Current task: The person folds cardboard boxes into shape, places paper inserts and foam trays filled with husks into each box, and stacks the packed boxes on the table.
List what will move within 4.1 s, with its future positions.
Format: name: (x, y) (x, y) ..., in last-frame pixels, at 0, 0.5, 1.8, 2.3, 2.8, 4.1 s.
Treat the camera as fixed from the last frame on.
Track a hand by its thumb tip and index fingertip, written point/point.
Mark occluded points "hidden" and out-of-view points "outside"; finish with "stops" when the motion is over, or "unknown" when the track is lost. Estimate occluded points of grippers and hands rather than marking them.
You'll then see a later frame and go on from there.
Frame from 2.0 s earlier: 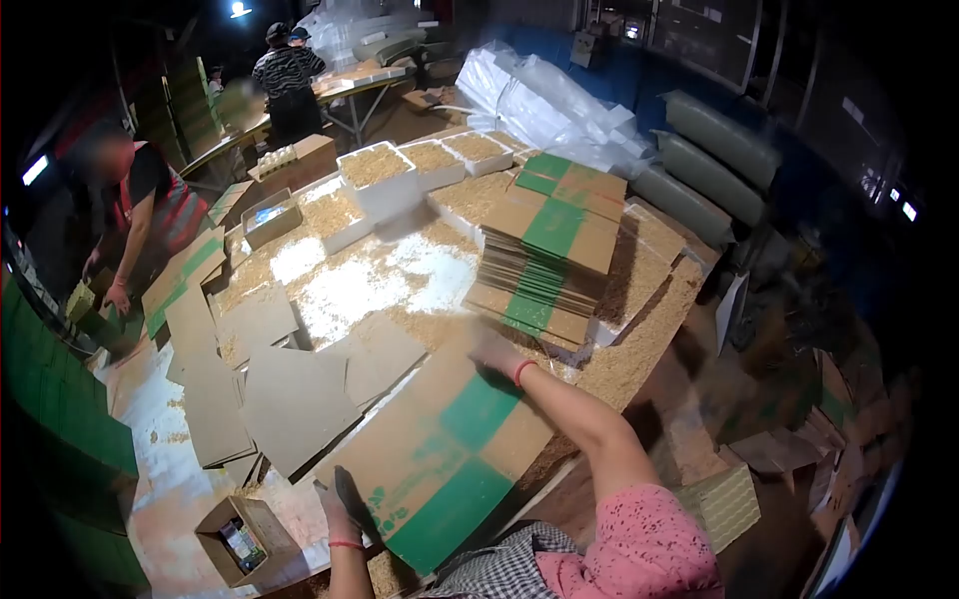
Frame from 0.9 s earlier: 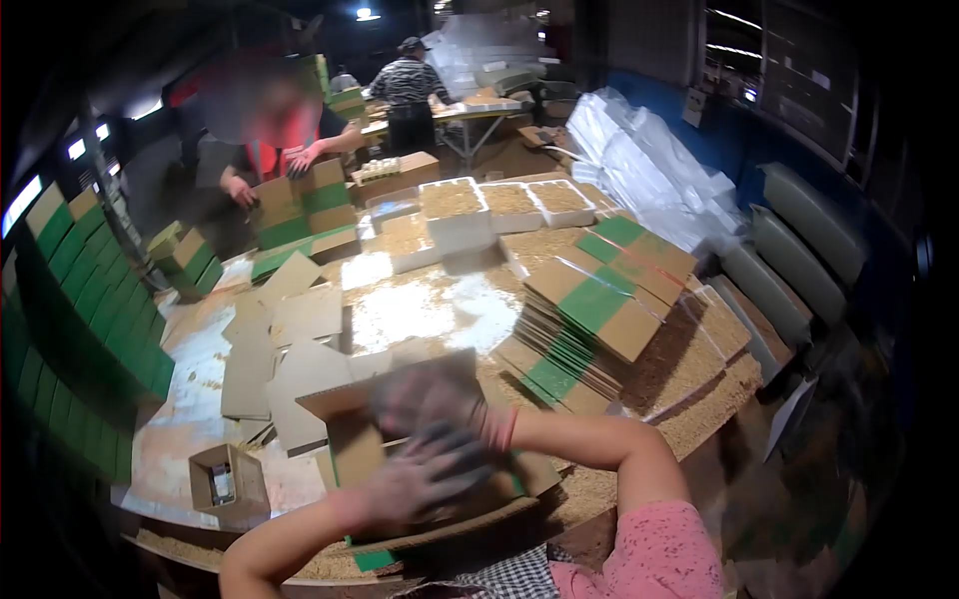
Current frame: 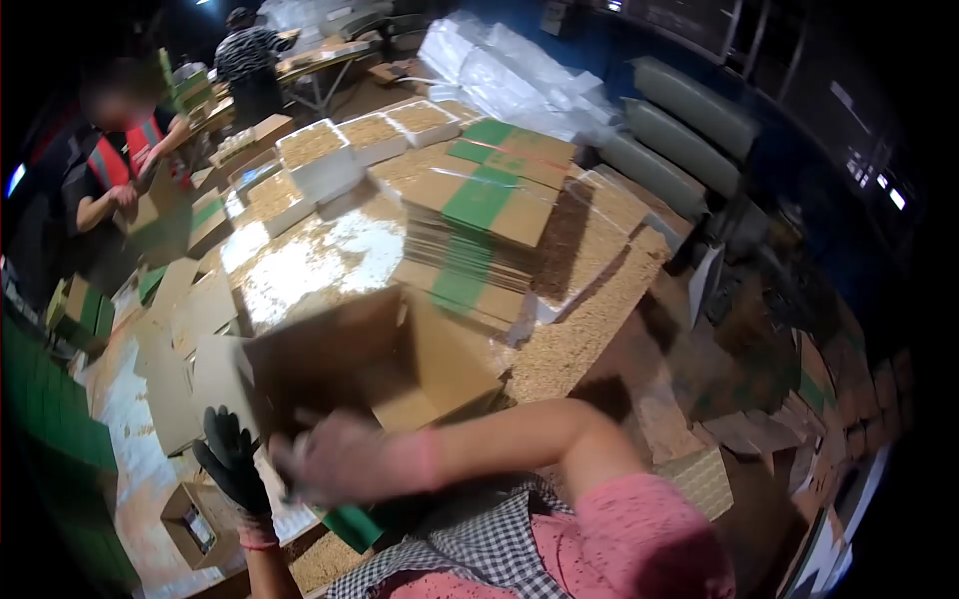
green and brown cardboard box: (367, 397) (355, 437) (396, 421) (323, 424) hidden hidden
white foam tray of husks: (577, 255) (571, 258) (385, 393) (362, 436) hidden hidden
strapped bundle of flat boxes: (482, 195) (482, 195) (482, 195) (482, 195) (506, 185) (715, 367)
left hand: (215, 442)/(215, 406) (276, 435)/(268, 420) (285, 407)/(281, 358) (229, 397)/(224, 371) (414, 160)/(415, 180) (653, 367)/(645, 366)
right hand: (302, 494)/(296, 451) (561, 283)/(586, 292) (447, 365)/(438, 351) (368, 413)/(352, 391) (574, 228)/(561, 225) (754, 417)/(745, 405)

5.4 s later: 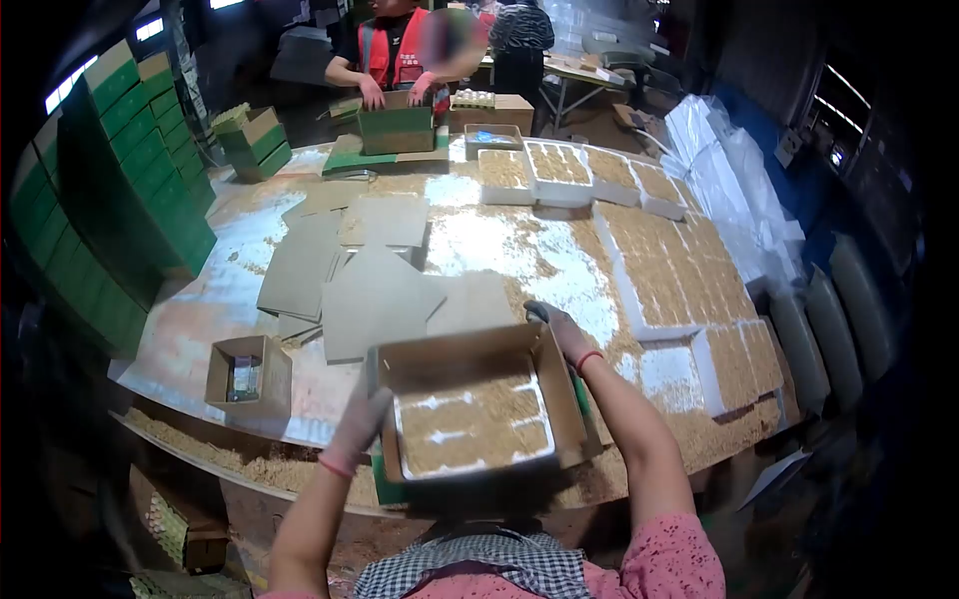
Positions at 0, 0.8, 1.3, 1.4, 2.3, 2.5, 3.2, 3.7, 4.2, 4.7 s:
green and brown cardboard box: (472, 412) (476, 423) (517, 403) (469, 417) (480, 412) (486, 412) (473, 412) (433, 379) (202, 391) (307, 313)
plain cardboard sheet: (472, 304) (535, 269) (423, 378) (465, 417) (450, 422) (450, 422) (453, 428) (410, 379) (193, 387) (294, 310)
plain cardboard sheet: (375, 302) (378, 300) (453, 251) stops
small colorful paper insert: hidden hidden hidden hidden hidden (320, 398) (465, 429) (413, 388) (192, 390) (289, 311)
left hand: (386, 393)/(375, 352) (356, 310)/(346, 303) (385, 399)/(382, 351) (383, 399)/(371, 347) (312, 387)/(296, 391) (319, 390)/(308, 394) (399, 453)/(377, 409) (358, 402)/(300, 353) (191, 414)/(178, 413) (275, 331)/(254, 319)
right hand: (531, 316)/(529, 304) (564, 266)/(570, 269) (490, 435)/(458, 441) (507, 455)/(480, 463) (533, 370)/(519, 339) (554, 375)/(540, 346) (541, 420)/(527, 387) (468, 344)/(464, 334) (225, 362)/(210, 347) (348, 302)/(335, 296)

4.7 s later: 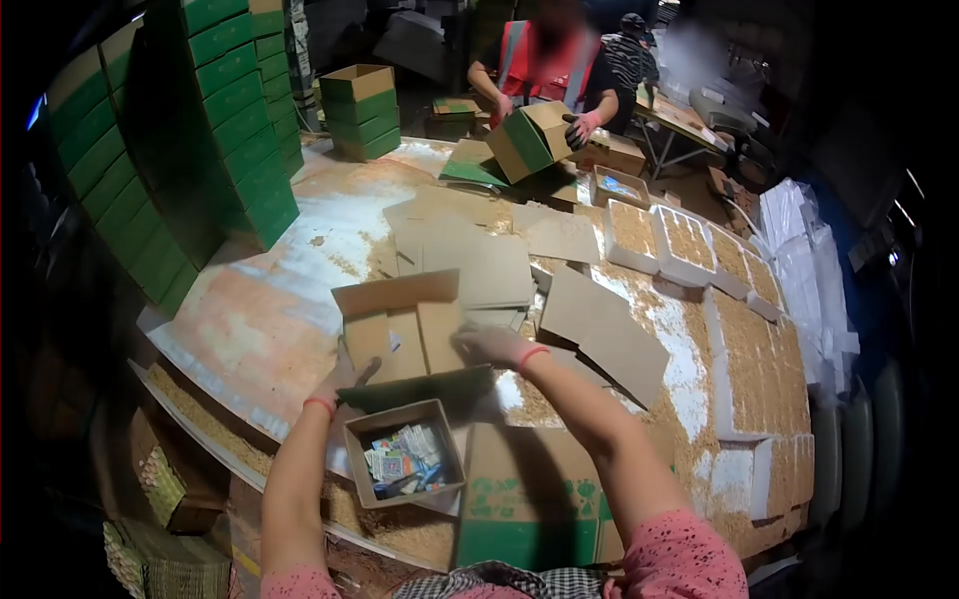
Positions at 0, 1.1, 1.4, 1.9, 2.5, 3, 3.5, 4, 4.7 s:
green and brown cardboard box: (539, 494) (761, 487) (745, 502) (698, 507) (698, 492) (673, 512) (637, 485) (674, 488) (649, 485)
white foam tray of husks: (782, 475) (782, 475) (782, 475) (782, 475) (782, 475) (782, 475) (780, 474) (773, 453) (629, 497)
left hand: (372, 360)/(342, 334) (662, 502)/(666, 445) (653, 458)/(645, 404) (690, 544)/(720, 524) (625, 500)/(642, 447) (641, 503)/(639, 478) (621, 471)/(604, 436) (642, 455)/(659, 425) (610, 469)/(622, 435)
right hand: (474, 352)/(457, 340) (761, 427)/(774, 389) (744, 520)/(750, 506) (755, 404)/(787, 376) (734, 508)/(720, 497) (788, 494)/(793, 477) (778, 501)/(779, 508) (792, 503)/(796, 482) (673, 507)/(674, 491)

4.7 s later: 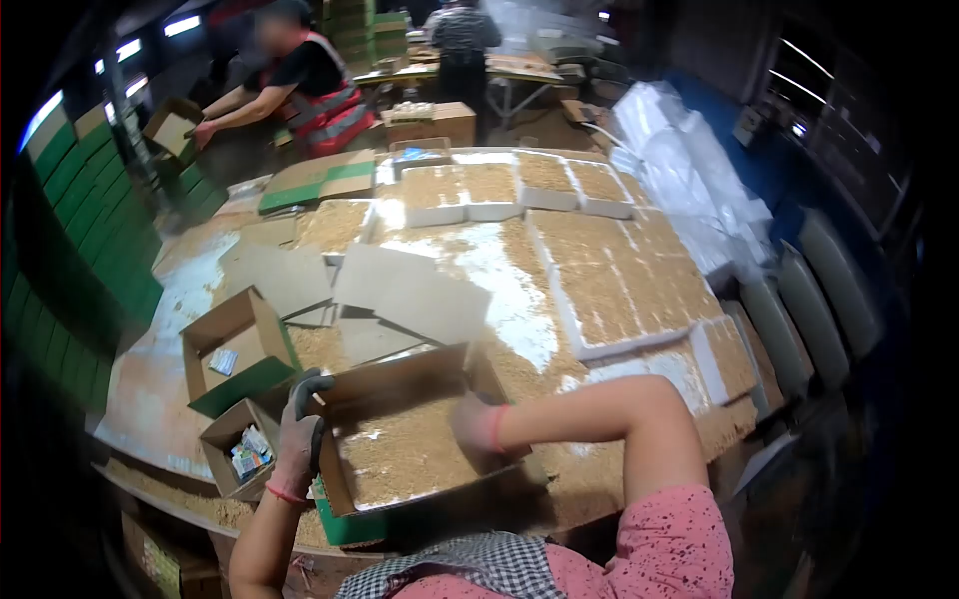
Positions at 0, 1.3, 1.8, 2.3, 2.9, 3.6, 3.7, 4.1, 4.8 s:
green and brown cardboard box: (237, 353) (237, 353) (237, 353) (237, 353) (237, 353) (239, 355) (233, 364) (262, 402) (252, 387)
green and brown cardboard box: (412, 434) (404, 435) (404, 435) (404, 435) (402, 451) (309, 259) (276, 293) (230, 339) (222, 337)
green and brown cardboard box: (352, 524) (352, 524) (352, 524) (352, 524) (352, 524) (352, 524) (352, 524) (352, 524) (398, 446)
white foam tray of husks: (405, 449) (372, 458) hidden hidden hidden hidden hidden hidden hidden
plain cardboard sheet: (382, 280) (401, 299) (379, 450) (396, 463) (386, 458) (292, 295) (252, 312) (207, 342) (205, 345)
small colorful paper insert: hidden hidden (230, 446) (298, 448) (405, 440) (298, 261) (262, 296) (210, 345) (211, 343)
left hand: (317, 421)/(327, 387) (230, 439)/(234, 449) (232, 440)/(220, 449) (294, 441)/(284, 448) (377, 466)/(318, 432) (190, 373)/(182, 368) (211, 372)/(200, 368) (194, 369)/(203, 362) (320, 415)/(283, 399)
right hand: (479, 453)/(479, 435) (500, 379)/(497, 361) (421, 463)/(391, 429) (406, 451)/(383, 412) (443, 447)/(434, 414) (364, 262)/(360, 254) (318, 281)/(319, 277) (257, 318)/(269, 319) (509, 370)/(525, 337)

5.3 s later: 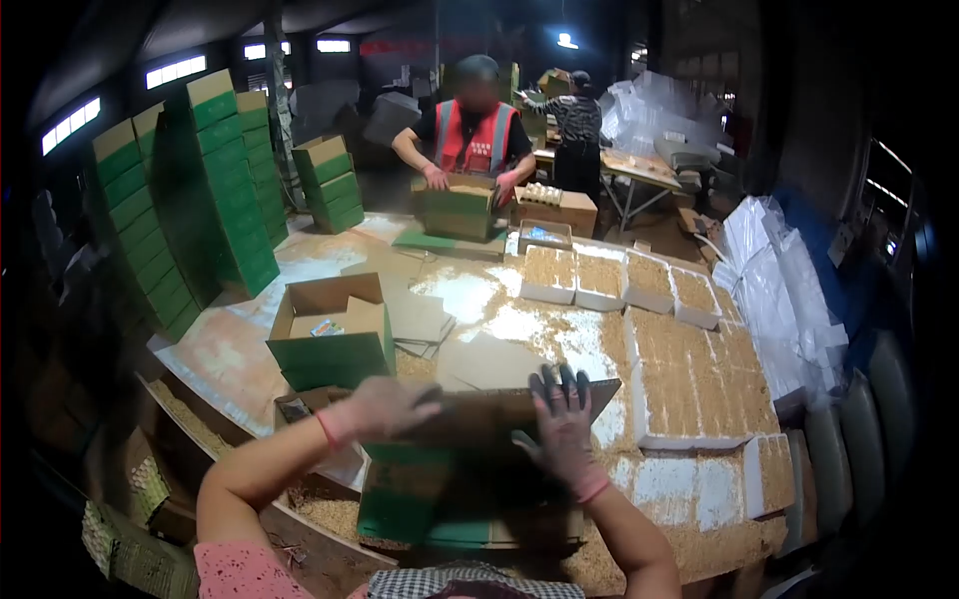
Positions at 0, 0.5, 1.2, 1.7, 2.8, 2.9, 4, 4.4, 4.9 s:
green and brown cardboard box: (479, 427) (521, 439) (460, 449) (479, 478) (491, 462) (499, 459) (476, 457) stops
white foam tray of husks: (767, 475) (767, 475) (767, 475) (767, 475) (692, 449) (680, 446) (471, 465) stops
plain cardboard sheet: (502, 362) (502, 362) (502, 362) (502, 362) (502, 362) (502, 362) (502, 362) (515, 356) (583, 296)
left hand: (433, 409)/(432, 381) (519, 436)/(536, 394) (454, 435)/(460, 377) (428, 433)/(435, 404) (421, 424)/(435, 405) (423, 423)/(440, 402) (336, 383)/(341, 374) (317, 421)/(293, 415) (311, 409)/(307, 414)
right hand: (534, 424)/(552, 387) (512, 459)/(519, 443) (535, 519)/(536, 497) (577, 486)/(572, 464) (714, 474)/(703, 463) (721, 480)/(708, 468) (518, 336)/(537, 303) (548, 355)/(551, 355) (590, 388)/(595, 360)

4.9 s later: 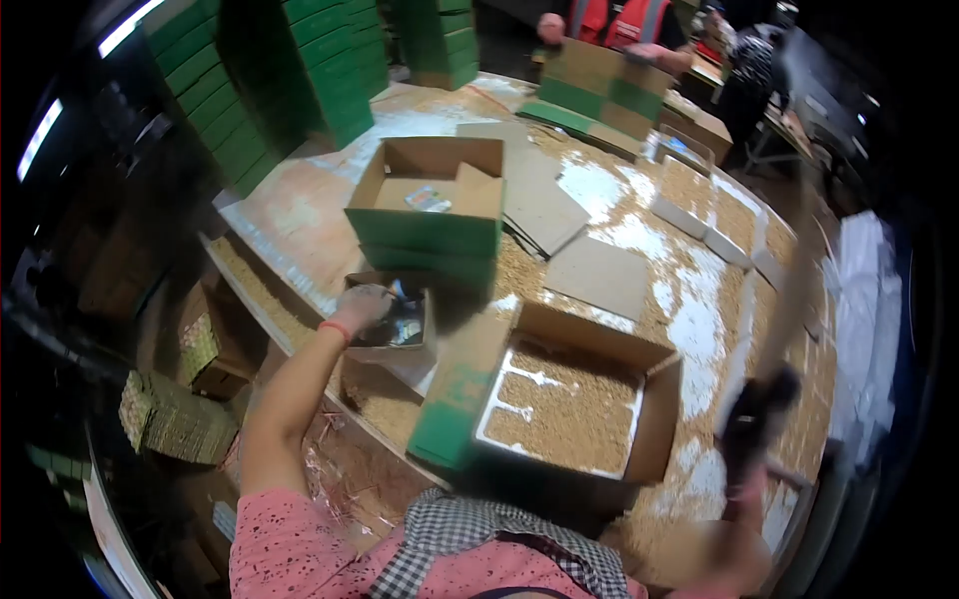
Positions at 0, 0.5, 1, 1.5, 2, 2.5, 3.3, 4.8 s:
green and brown cardboard box: (429, 199) (429, 199) (429, 199) (429, 199) (438, 242) (431, 233) stops
green and brown cardboard box: (572, 407) (572, 407) (559, 414) (662, 228) (429, 166) stops
green and brown cardboard box: (454, 397) (454, 397) (454, 397) (454, 397) (454, 397) (545, 416) (624, 441) (663, 427)
plain cardboard sheet: (791, 292) (563, 438) (551, 420) (627, 251) (402, 161) (417, 159) stops
small colorful paper insert: (394, 295) (578, 404) (586, 406) (691, 234) (433, 154) (445, 158) stops
left hand: (389, 296)/(382, 300) (544, 407)/(538, 372) (523, 419)/(488, 353) (381, 250)/(381, 217) (381, 229)/(355, 200) (502, 316)/(488, 303) (600, 424)/(608, 372) (537, 359)/(563, 330)
right hand: (736, 391)/(758, 364) (606, 465)/(594, 428) (634, 415)/(668, 385) (728, 292)/(712, 276) (476, 155)/(464, 162) (669, 402)/(691, 403) (727, 430)/(781, 402) (634, 499)/(663, 461)

